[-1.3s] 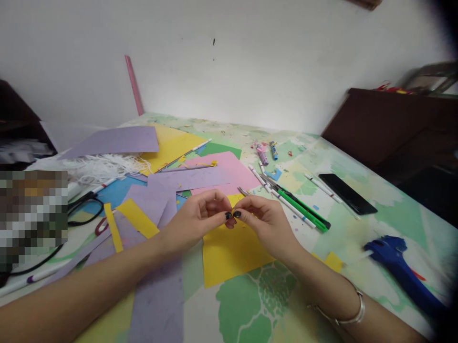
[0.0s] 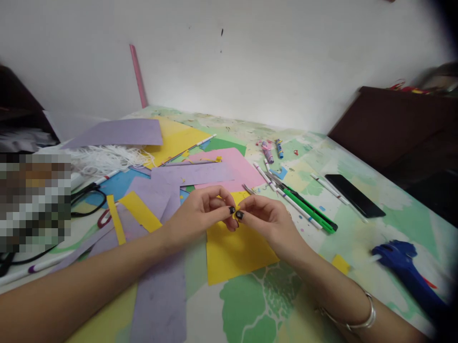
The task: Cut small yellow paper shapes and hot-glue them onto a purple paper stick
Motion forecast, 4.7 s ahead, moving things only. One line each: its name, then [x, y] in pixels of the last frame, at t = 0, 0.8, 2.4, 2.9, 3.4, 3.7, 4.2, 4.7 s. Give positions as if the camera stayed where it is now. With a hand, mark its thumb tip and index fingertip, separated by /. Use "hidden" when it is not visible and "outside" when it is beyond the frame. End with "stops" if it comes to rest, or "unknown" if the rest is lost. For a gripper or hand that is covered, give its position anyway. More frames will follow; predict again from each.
tiny yellow paper cutout: [235, 211] [233, 208] [210, 177] stops
small yellow paper piece: hidden hidden hidden hidden outside [242, 201] [232, 194] [228, 190]
right hand: [237, 213]/[237, 215] [243, 207]/[242, 207] unknown

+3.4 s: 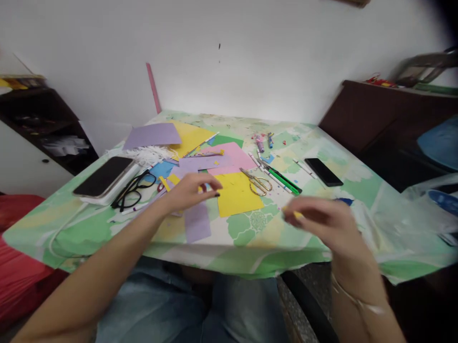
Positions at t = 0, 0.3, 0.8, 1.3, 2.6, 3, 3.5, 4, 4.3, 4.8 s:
small yellow paper piece: [297, 215] [238, 177] [231, 172] [228, 169] [231, 170] [231, 170] [231, 174] [231, 174] [230, 171] [221, 162]
left hand: [215, 194]/[218, 192] [237, 175]/[238, 170] [231, 173]/[230, 177] [229, 168]/[222, 167] [229, 171]/[227, 169] [229, 171]/[229, 168] [228, 176]/[228, 169] [227, 176]/[227, 168] [230, 173]/[228, 173] [224, 161]/[219, 163]
right hand: [281, 205]/[276, 199] [236, 171]/[237, 169] [233, 175]/[233, 175] [235, 172]/[232, 167] [232, 170]/[234, 171] [232, 170]/[236, 170] [232, 177]/[237, 169] [232, 176]/[238, 169] [231, 171]/[238, 170] [257, 184]/[255, 179]

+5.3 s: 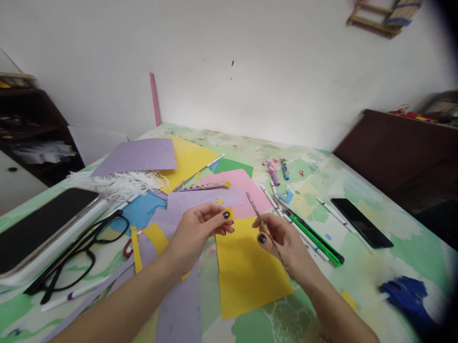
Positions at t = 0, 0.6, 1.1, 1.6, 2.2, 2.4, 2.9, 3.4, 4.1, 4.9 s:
gold-handled scissors: [266, 230] [265, 238] [265, 239] [267, 237] [266, 238] [266, 238] [264, 238] [256, 257] [255, 255] [255, 253]
small yellow paper piece: [230, 213] [233, 218] [244, 235] [249, 237] [248, 239] [248, 239] [247, 238] [224, 210] [226, 213] [233, 223]
left hand: [231, 212]/[230, 216] [236, 219]/[231, 215] [244, 234]/[238, 232] [250, 237]/[247, 240] [248, 241]/[241, 243] [249, 241]/[247, 243] [249, 245]/[244, 247] [224, 211]/[220, 209] [226, 215]/[223, 213] [237, 228]/[224, 218]
right hand: [254, 233]/[255, 228] [251, 230]/[250, 243] [249, 236]/[249, 237] [250, 237]/[252, 236] [250, 241]/[253, 242] [251, 242]/[253, 242] [248, 242]/[252, 242] [253, 254]/[245, 275] [251, 251]/[243, 273] [253, 248]/[245, 270]

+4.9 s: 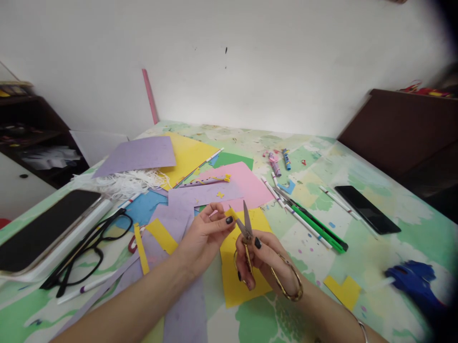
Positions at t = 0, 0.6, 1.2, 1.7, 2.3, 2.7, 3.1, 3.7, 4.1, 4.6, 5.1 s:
gold-handled scissors: [253, 244] [253, 249] [253, 248] [263, 230] [260, 225] [250, 216] stops
small yellow paper piece: [231, 215] [228, 216] [230, 218] [230, 213] [236, 219] [243, 228] [243, 229] [241, 232] [241, 231] [244, 229] [246, 229]
left hand: [235, 220]/[222, 211] [233, 221]/[219, 212] [235, 224]/[222, 216] [235, 217]/[220, 212] [241, 220]/[236, 217] [243, 229]/[245, 229] [241, 227]/[245, 229] [239, 233]/[238, 227] [239, 231]/[239, 228] [244, 237]/[246, 230] [241, 230]/[243, 228]
right hand: [251, 239]/[244, 260] [260, 241]/[245, 265] [255, 241]/[247, 264] [245, 229]/[254, 238] [262, 223]/[256, 225] [253, 230]/[245, 232] [252, 229]/[245, 233] [257, 229]/[245, 239] [251, 232]/[243, 236] [250, 229]/[249, 228] [248, 230]/[251, 222]

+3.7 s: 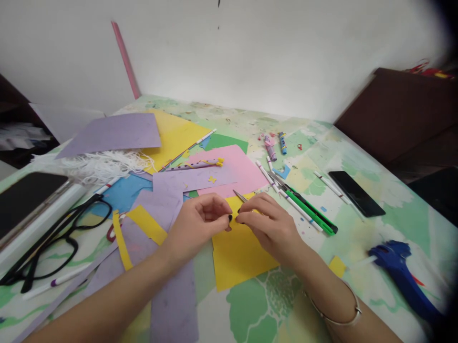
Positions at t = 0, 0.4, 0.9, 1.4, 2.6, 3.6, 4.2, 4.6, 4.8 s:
gold-handled scissors: [245, 202] [245, 202] [245, 202] [245, 202] [245, 202] [245, 202] [245, 202] [257, 211] [258, 211]
small yellow paper piece: [234, 218] [234, 217] [237, 215] [239, 215] [238, 214] [236, 219] [234, 221] [226, 200] [222, 194]
left hand: [232, 219]/[230, 213] [232, 217]/[232, 214] [236, 223]/[239, 216] [234, 216]/[236, 214] [232, 218]/[234, 215] [227, 223]/[232, 227] [228, 223]/[235, 229] [227, 199]/[226, 199] [223, 195]/[221, 194]
right hand: [251, 215]/[237, 225] [245, 218]/[235, 223] [244, 214]/[242, 214] [241, 216]/[245, 207] [241, 217]/[244, 210] [241, 223]/[240, 207] [245, 219]/[239, 214] [267, 219]/[268, 218] [267, 217]/[269, 217]

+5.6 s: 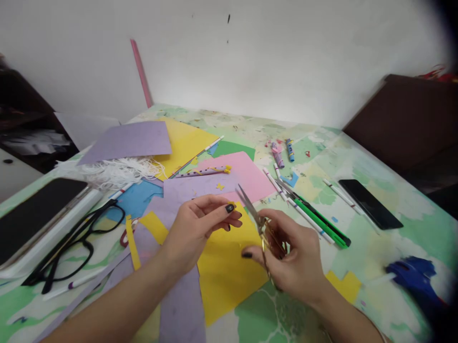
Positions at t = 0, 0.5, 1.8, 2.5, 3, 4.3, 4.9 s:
left hand: [235, 206]/[233, 206] [241, 213]/[244, 211] [240, 214]/[244, 212] [237, 214]/[241, 213] [235, 214]/[239, 214] [235, 209]/[235, 208] [235, 205]/[231, 193]
right hand: [244, 243]/[256, 224] [233, 248]/[257, 242] [236, 244]/[257, 240] [237, 247]/[256, 237] [238, 247]/[257, 238] [244, 230]/[262, 226] [240, 233]/[257, 228]

